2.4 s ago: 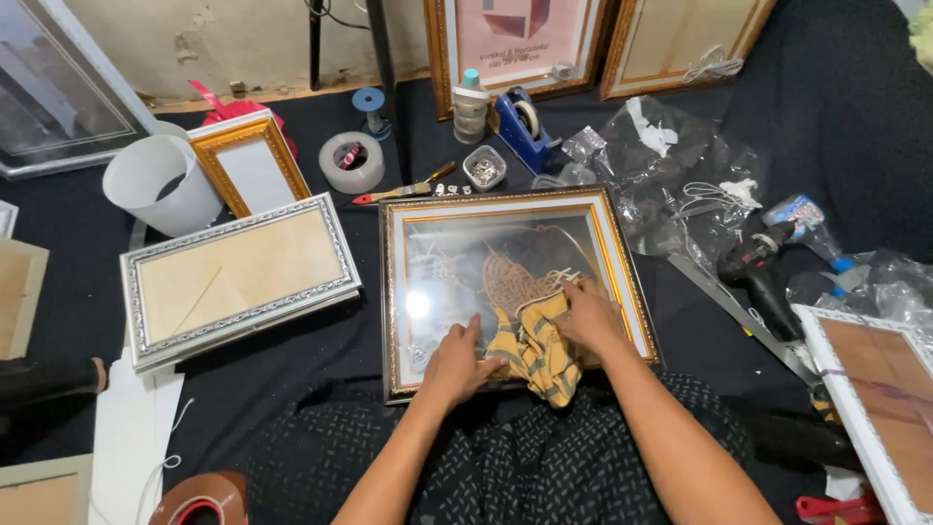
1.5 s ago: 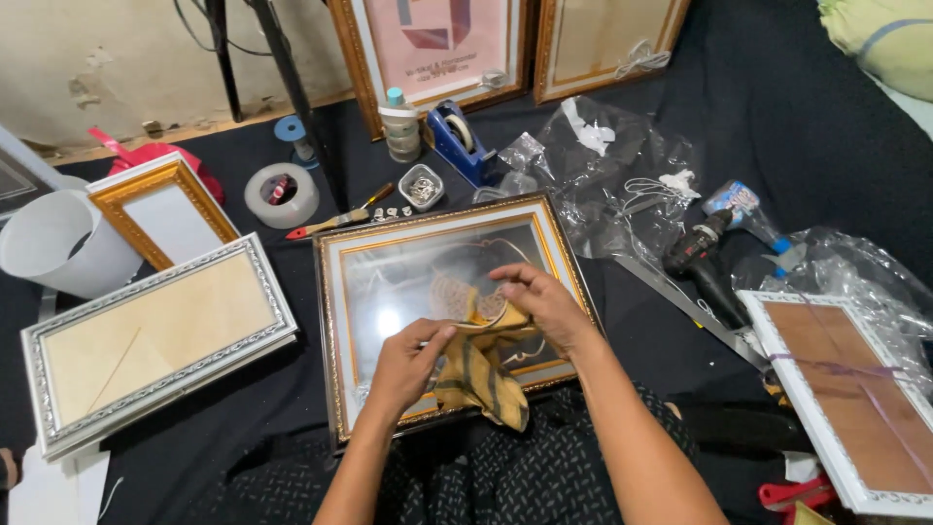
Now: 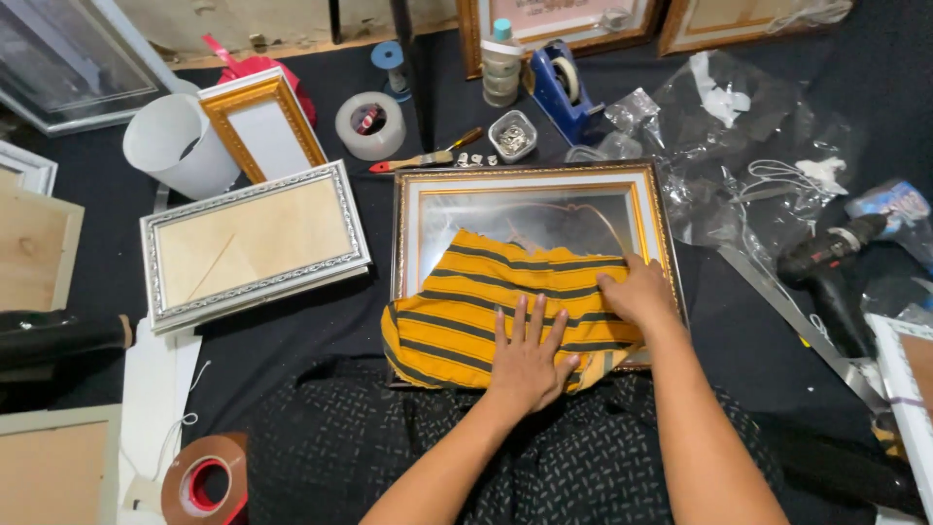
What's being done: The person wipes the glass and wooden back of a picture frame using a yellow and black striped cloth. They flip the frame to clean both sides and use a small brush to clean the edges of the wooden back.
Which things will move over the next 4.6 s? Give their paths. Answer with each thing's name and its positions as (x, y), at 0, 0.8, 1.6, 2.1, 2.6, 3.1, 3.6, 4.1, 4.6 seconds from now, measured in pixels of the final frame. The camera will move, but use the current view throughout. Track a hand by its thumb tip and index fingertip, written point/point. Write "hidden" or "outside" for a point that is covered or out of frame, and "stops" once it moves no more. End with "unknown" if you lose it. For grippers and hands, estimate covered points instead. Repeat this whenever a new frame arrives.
yellow and black striped cloth: (499, 312) (440, 227) (443, 322) (571, 309) (610, 193) (604, 302) (449, 333) (597, 291) (435, 222)
gold-trimmed calligraphy picture frame with wooden back: (536, 262) (540, 266) (538, 269) (568, 250) (592, 234) (538, 271) (532, 270) (528, 274) (546, 271)
left hand: (579, 353)/(564, 313) (460, 215)/(421, 191) (499, 416)/(492, 354) (666, 362)/(664, 328) (685, 214)/(654, 187) (603, 402)/(614, 372) (522, 367)/(468, 335) (609, 310)/(594, 280) (497, 220)/(447, 224)
right hand: (597, 277)/(623, 259) (599, 259)/(641, 248) (629, 254)/(674, 255) (748, 213)/(738, 219) (738, 203)/(720, 212) (719, 220)/(697, 220) (681, 222)/(676, 253) (659, 214)/(645, 233) (649, 216)/(636, 232)

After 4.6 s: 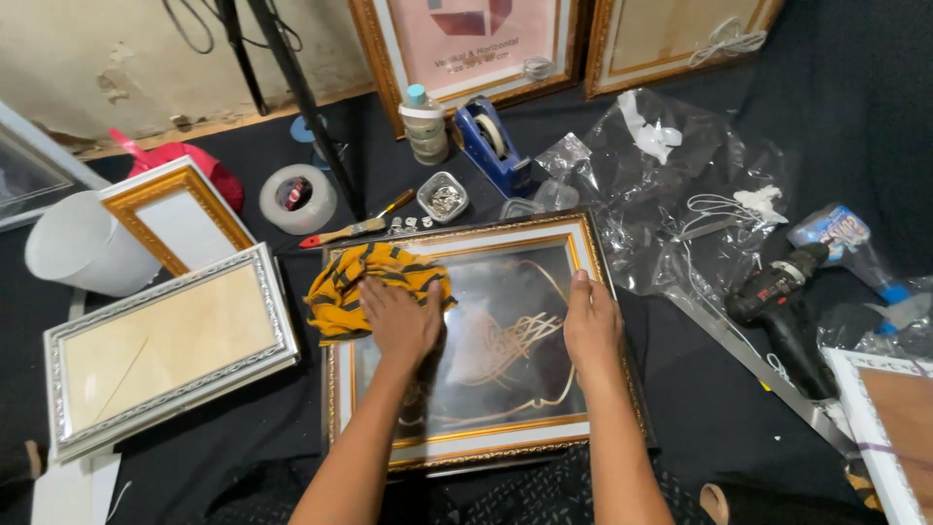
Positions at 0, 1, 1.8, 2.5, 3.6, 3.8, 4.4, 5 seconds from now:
yellow and black striped cloth: (373, 289) (371, 263) (469, 416) (503, 320) (385, 326) (431, 306) (467, 262) (376, 444)
left hand: (436, 281)/(389, 287) (380, 285)/(360, 259) (577, 472)/(580, 422) (523, 397)/(514, 340) (437, 322)/(389, 310) (563, 312)/(520, 279) (487, 273)/(465, 242) (385, 408)/(423, 390)
right hand: (582, 271)/(577, 282) (605, 264)/(598, 273) (642, 271)/(620, 267) (646, 263)/(622, 260) (630, 266)/(600, 262) (639, 269)/(609, 263) (620, 266)/(592, 266) (440, 420)/(434, 383)

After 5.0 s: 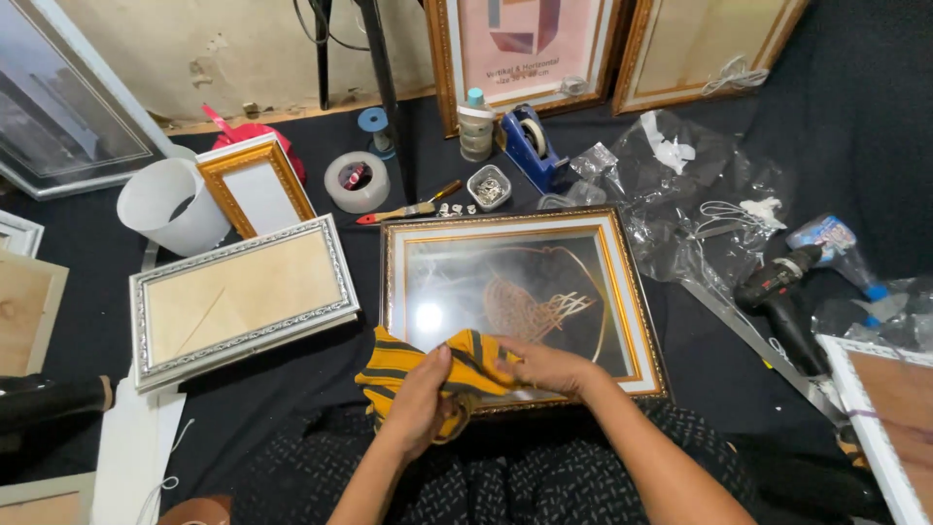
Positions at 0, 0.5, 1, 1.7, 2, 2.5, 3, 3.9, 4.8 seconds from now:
yellow and black striped cloth: (440, 373) (691, 321) (728, 310) stops
gold-trimmed calligraphy picture frame with wooden back: (516, 309) (506, 316) (512, 314) (516, 318) (541, 292) (550, 270) (540, 307) (517, 319) (503, 311)
left hand: (446, 348)/(471, 342) (391, 322)/(395, 317) (406, 325)/(386, 315) (395, 287)/(384, 307) (374, 306)/(379, 289) (322, 326)/(345, 285) (324, 312)/(360, 291) (357, 313)/(365, 313) (357, 306)/(357, 311)
right hand: (492, 363)/(477, 341) (727, 302)/(725, 297) (648, 272)/(692, 275) (649, 263)/(670, 284) (737, 266)/(716, 268) (743, 256)/(705, 231) (714, 270)/(696, 250) (668, 319)/(656, 283) (657, 291)/(637, 284)

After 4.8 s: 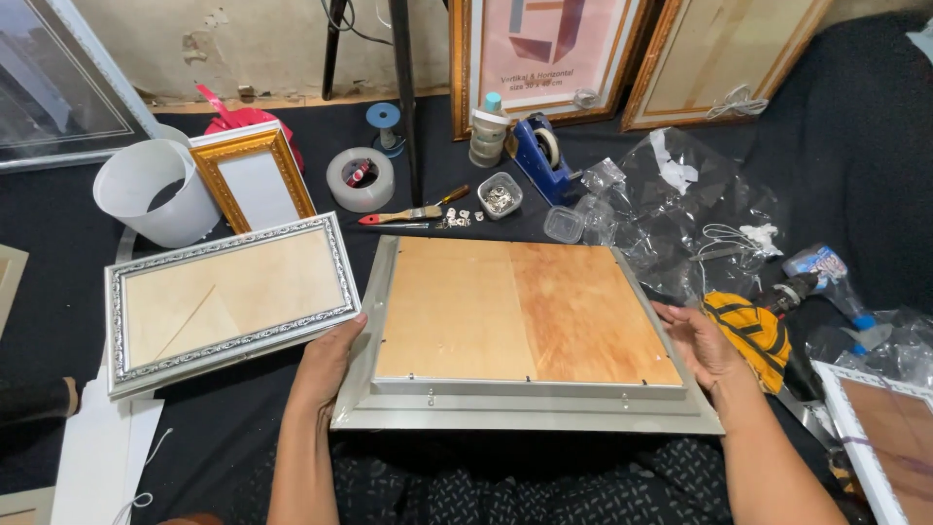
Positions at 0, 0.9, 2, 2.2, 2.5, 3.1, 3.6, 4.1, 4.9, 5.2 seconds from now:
yellow and black striped cloth: (749, 337) (749, 337) (747, 331) (736, 335) (728, 349) (796, 422) (454, 462) (459, 391) (509, 368) (528, 414)
gold-trimmed calligraphy picture frame with wooden back: (519, 327) (512, 344) (503, 352) (504, 345) (508, 338) stops
left hand: (370, 315)/(365, 319) (407, 321)/(376, 339) (409, 331)/(374, 346) (410, 338)/(375, 344) (403, 345)/(363, 337) (487, 411)/(469, 370) (419, 369)/(431, 359) (419, 343)/(429, 350) (506, 399)/(484, 315) (518, 450)/(524, 366)
right hand: (669, 312)/(646, 303) (627, 313)/(630, 313) (679, 316)/(689, 320) (700, 339)/(731, 353) (759, 342)/(777, 358) (793, 347)/(812, 316) (546, 325)/(543, 302) (544, 340)/(536, 326) (522, 374)/(510, 373) (540, 364)/(529, 362)

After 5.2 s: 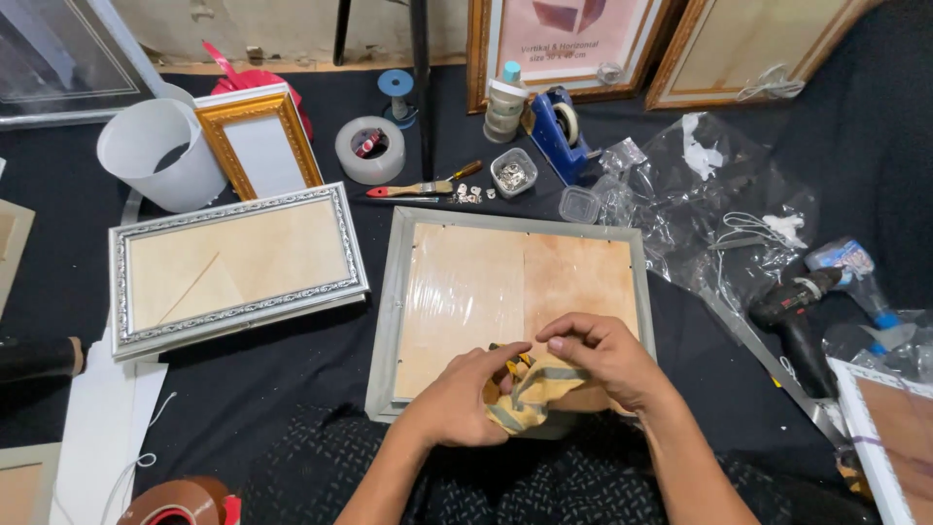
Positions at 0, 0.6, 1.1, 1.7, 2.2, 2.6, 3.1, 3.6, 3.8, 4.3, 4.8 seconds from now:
yellow and black striped cloth: (536, 391) (543, 484) (577, 296) (510, 346) (521, 340) (537, 346) (553, 323) (515, 282) (579, 280) (490, 359) (527, 361)
gold-trimmed calligraphy picture frame with wooden back: (516, 315) (516, 315) (516, 315) (516, 315) (516, 315) (528, 320) (533, 324) (525, 337) (517, 334) (523, 317) (525, 315)
left hand: (523, 428)/(532, 344) (534, 470)/(511, 457) (430, 260)/(440, 247) (409, 313)/(401, 286) (411, 330)/(404, 317) (405, 315)/(394, 287) (411, 310)/(405, 289) (415, 315)/(407, 286) (415, 313)/(407, 284) (402, 311)/(394, 286) (410, 325)/(394, 303)
right hand: (549, 343)/(537, 341) (577, 465)/(600, 481) (698, 308)/(665, 278) (560, 390)/(574, 343) (462, 379)/(495, 330) (518, 341)/(564, 314) (506, 311)/(521, 279) (425, 297)/(437, 263) (548, 266)/(566, 243) (422, 396)/(421, 366) (518, 356)/(547, 327)

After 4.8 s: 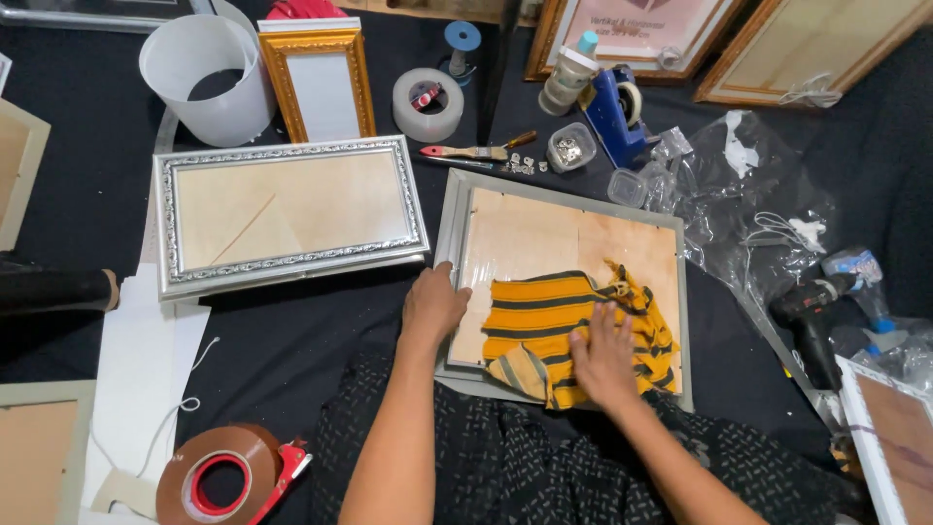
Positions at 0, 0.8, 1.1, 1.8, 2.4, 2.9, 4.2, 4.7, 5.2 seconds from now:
yellow and black striped cloth: (576, 335) (542, 278) (548, 320) (577, 301) (616, 252) (637, 319) (635, 228) (561, 195) (650, 224)
gold-trimmed calligraphy picture frame with wooden back: (566, 292) (568, 295) (570, 294) (563, 297) (554, 304) (557, 302) (561, 305) (552, 306) (553, 309)
left hand: (467, 291)/(446, 267) (461, 282)/(460, 265) (468, 280)/(461, 270) (467, 282)/(458, 272) (468, 282)/(457, 277) (466, 278)/(459, 276) (466, 281)/(453, 274) (468, 275)/(448, 279) (470, 272)/(448, 279)
right hand: (571, 330)/(595, 305) (482, 280)/(498, 240) (501, 396)/(502, 347) (566, 359)/(573, 324) (598, 249)/(618, 233) (617, 307)/(647, 294) (641, 206)/(642, 216) (510, 188)/(511, 184) (670, 233)/(668, 232)

